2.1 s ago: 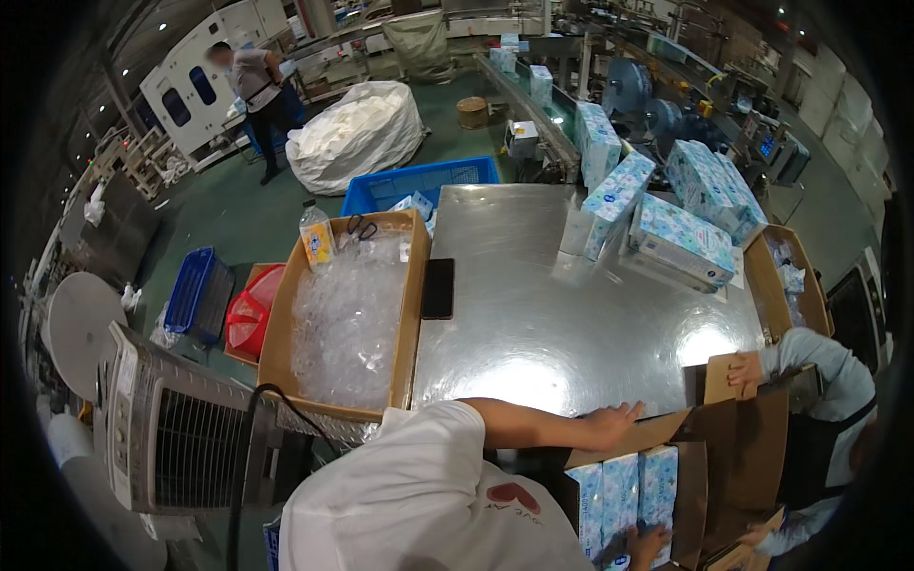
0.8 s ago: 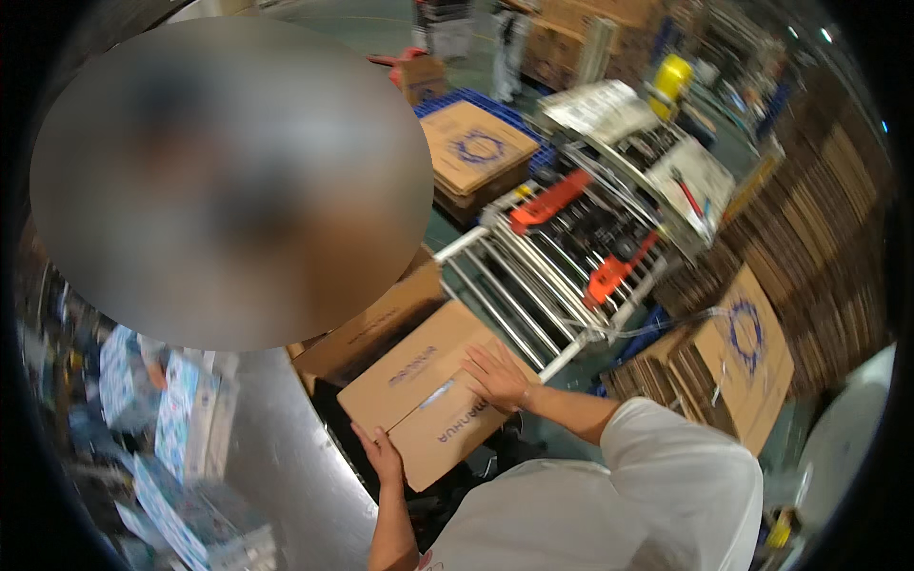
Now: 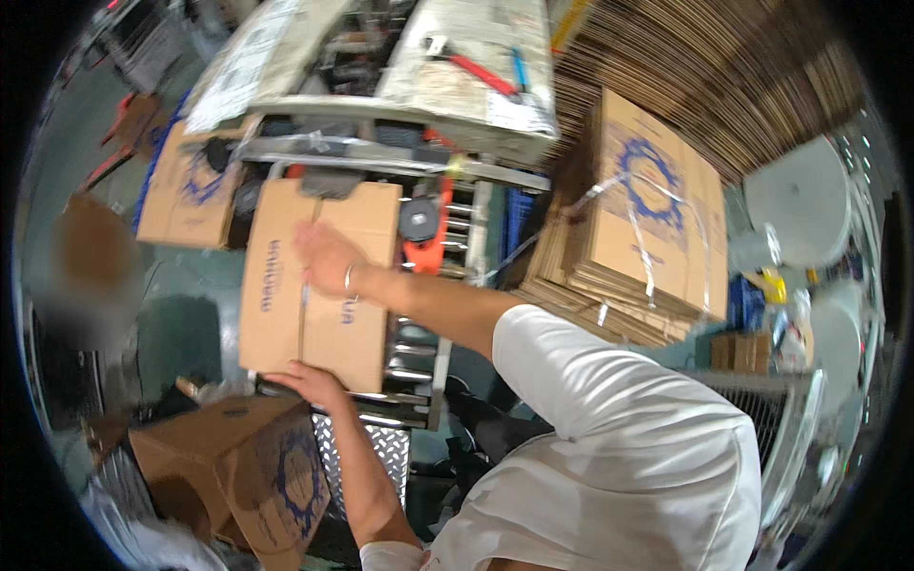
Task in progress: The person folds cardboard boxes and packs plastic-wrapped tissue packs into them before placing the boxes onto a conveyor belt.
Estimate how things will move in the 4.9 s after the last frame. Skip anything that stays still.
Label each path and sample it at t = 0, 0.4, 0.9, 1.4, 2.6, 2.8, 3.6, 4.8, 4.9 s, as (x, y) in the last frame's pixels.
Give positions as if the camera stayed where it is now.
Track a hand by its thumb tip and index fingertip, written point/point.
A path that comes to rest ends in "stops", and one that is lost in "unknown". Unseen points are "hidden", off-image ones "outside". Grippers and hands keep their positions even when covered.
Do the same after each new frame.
brown printed cardboard box: (320, 283) (353, 234) (359, 213) (359, 213) hidden hidden hidden hidden hidden
brown printed cardboard box: (660, 204) (662, 207) (678, 213) (748, 426) (445, 558) (441, 561) (432, 535) (376, 503) (365, 496)
left hand: (288, 362)/(267, 375) (290, 275)/(268, 288) (401, 355)/(404, 355) (691, 505)/(702, 484) outside outside (346, 554)/(343, 552) (337, 568)/(335, 544) (321, 563)/(333, 535)
right hand: (311, 273)/(305, 239) (591, 272)/(588, 247) (655, 281)/(651, 258) unknown

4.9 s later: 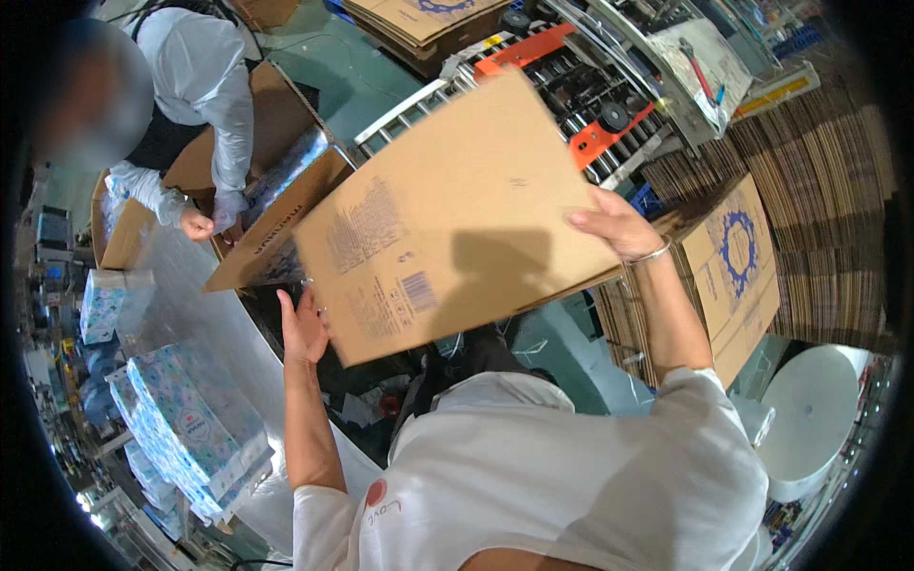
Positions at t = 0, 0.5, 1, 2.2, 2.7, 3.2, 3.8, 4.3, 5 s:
brown printed cardboard box: (450, 221) (338, 300) (349, 297) (404, 227) (369, 262) (363, 267) (308, 343) (298, 340) (298, 340)
long translucent plastic strap: hidden hidden (424, 183) (243, 548) (140, 520) (122, 529) (126, 401) (205, 167) (516, 171)
left hand: (283, 294)/(318, 285) (250, 366)/(240, 351) (260, 362)/(244, 347) (346, 312)/(351, 314) (201, 476)/(183, 478) unknown
right hand: (574, 217)/(545, 194) (521, 182)/(530, 133) (442, 185)/(446, 202) (488, 162)/(477, 162) (427, 197)/(410, 179) (422, 200)/(419, 182) (330, 247)/(308, 181) (246, 153)/(236, 162) (591, 372)/(597, 368)

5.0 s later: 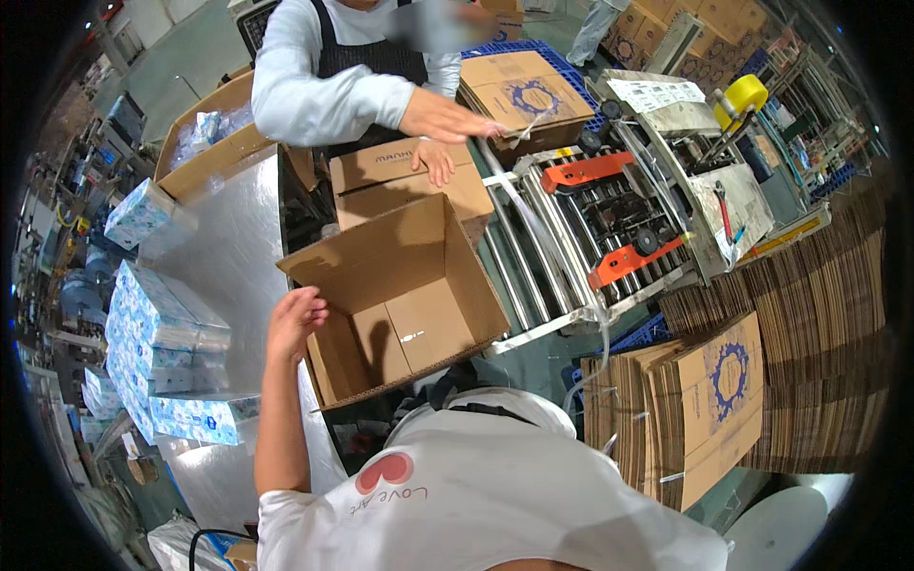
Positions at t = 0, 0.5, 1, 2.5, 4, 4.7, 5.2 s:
blue floral tissue pack: (204, 417) (204, 417) (204, 417) (379, 360) (397, 372) (397, 372) hidden
blue floral tissue pack: (174, 311) (174, 311) (174, 311) (276, 177) (331, 383) hidden hidden
blue floral tissue pack: hidden hidden hidden (133, 400) (195, 462) (407, 394) (405, 408)
blue floral tissue pack: hidden hidden (163, 324) (163, 324) (255, 354) (278, 262) (351, 234)
left hand: (307, 290)/(315, 292) (243, 353)/(246, 342) (210, 466)/(195, 450) (374, 382)/(360, 338) (232, 476)/(192, 467) (396, 405)/(430, 383) (419, 366)/(424, 348)
right hand: (579, 449)/(584, 447) (594, 229)/(598, 225) (246, 357)/(242, 342) (320, 194)/(299, 115) (248, 382)/(225, 332) (440, 294)/(436, 252) (540, 325)/(543, 280)

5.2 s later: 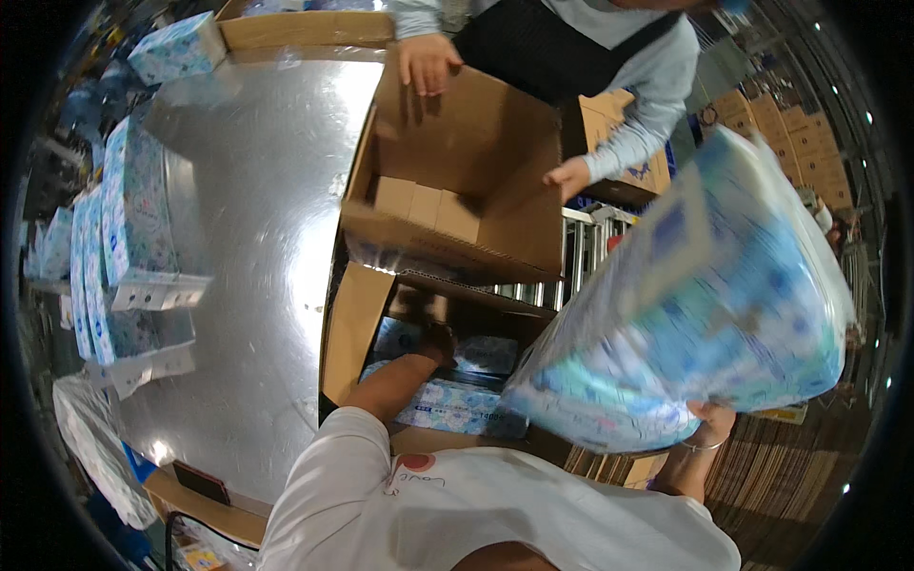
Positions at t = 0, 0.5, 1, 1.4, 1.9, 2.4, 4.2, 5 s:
blue floral tissue pack: (693, 307) (441, 315) (450, 339) (409, 361) (409, 361) (409, 361) hidden hidden
blue floral tissue pack: hidden hidden hidden hidden hidden (64, 402) (48, 383) hidden
left hand: (448, 352)/(457, 333) (456, 360)/(451, 342) (395, 337)/(402, 309) (255, 504)/(260, 510) (244, 541)/(246, 536) (160, 525)/(162, 521) (97, 347)/(73, 306) (170, 519)/(135, 472)
right hand: (666, 403)/(691, 370) (443, 314)/(439, 293) (499, 305)/(503, 299) (453, 324)/(454, 317) (440, 327)/(440, 326) (456, 390)/(461, 382) (72, 284)/(49, 260) unknown

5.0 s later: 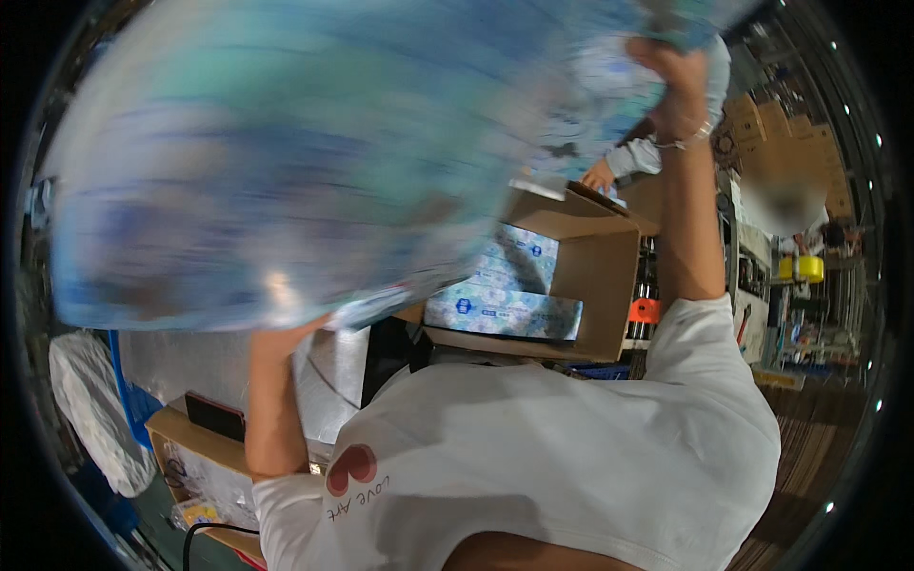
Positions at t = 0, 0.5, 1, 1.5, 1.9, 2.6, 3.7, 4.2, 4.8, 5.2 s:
brown printed cardboard box: (536, 278) (536, 278) (525, 276) (539, 256) (553, 266) (666, 248) (695, 277) hidden hidden hidden
brown printed cardboard box: hidden hidden (677, 442) (677, 442) (677, 442) (677, 442) (696, 457) (748, 354) (601, 258) (594, 258)
blue floral tissue pack: (286, 157) (529, 291) (566, 258) (566, 258) hidden hidden hidden hidden hidden hidden
blue floral tissue pack: (628, 79) (554, 226) (577, 220) (577, 220) hidden hidden hidden hidden hidden hidden
left hand: (331, 312)/(306, 259) (523, 276)/(529, 259) (401, 248)/(402, 258) (492, 296)/(509, 258) (487, 239)/(475, 207) (626, 217)/(611, 196) (610, 316)/(610, 308) (690, 280)/(698, 259) (423, 125)/(397, 101) (431, 139)/(400, 106)
right hand: (636, 63)/(628, 34) (577, 244)/(599, 206) (634, 261)/(654, 253) (593, 208)/(599, 218) (581, 277)/(595, 269) (658, 243)/(670, 241) (666, 440)/(676, 435) (813, 429)/(820, 438) (688, 313)/(680, 311) (690, 323)/(687, 318)

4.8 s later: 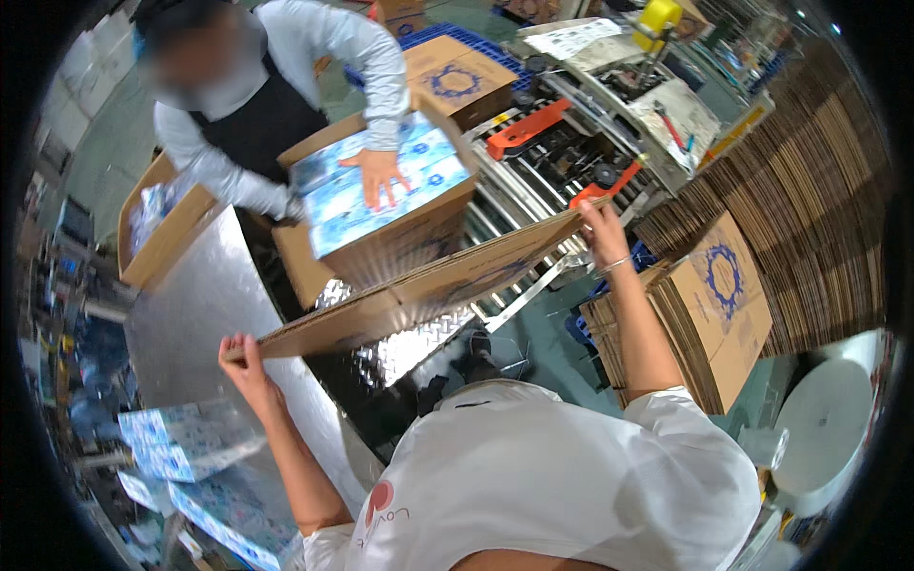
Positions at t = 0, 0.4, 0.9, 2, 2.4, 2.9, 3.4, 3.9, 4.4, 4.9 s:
brown printed cardboard box: (421, 290) (410, 301) (438, 295) (398, 341) (443, 284) (446, 277) (431, 284) (502, 273) (367, 298) (310, 412)
left hand: (245, 340)/(227, 335) (253, 347)/(231, 336) (251, 354)/(221, 325) (341, 367)/(290, 329) (358, 320)/(326, 304) (326, 318)/(337, 310) (336, 329)/(327, 301) (442, 343)/(416, 325) (240, 401)/(231, 394) (222, 511)/(208, 522)
right hand: (584, 205)/(584, 203) (589, 216)/(592, 205) (577, 239)/(596, 222) (356, 319)/(345, 289) (479, 155)/(480, 159) (543, 230)/(546, 237) (489, 243)/(486, 215) (569, 226)/(570, 215) (445, 254)/(445, 250) (246, 416)/(226, 410)

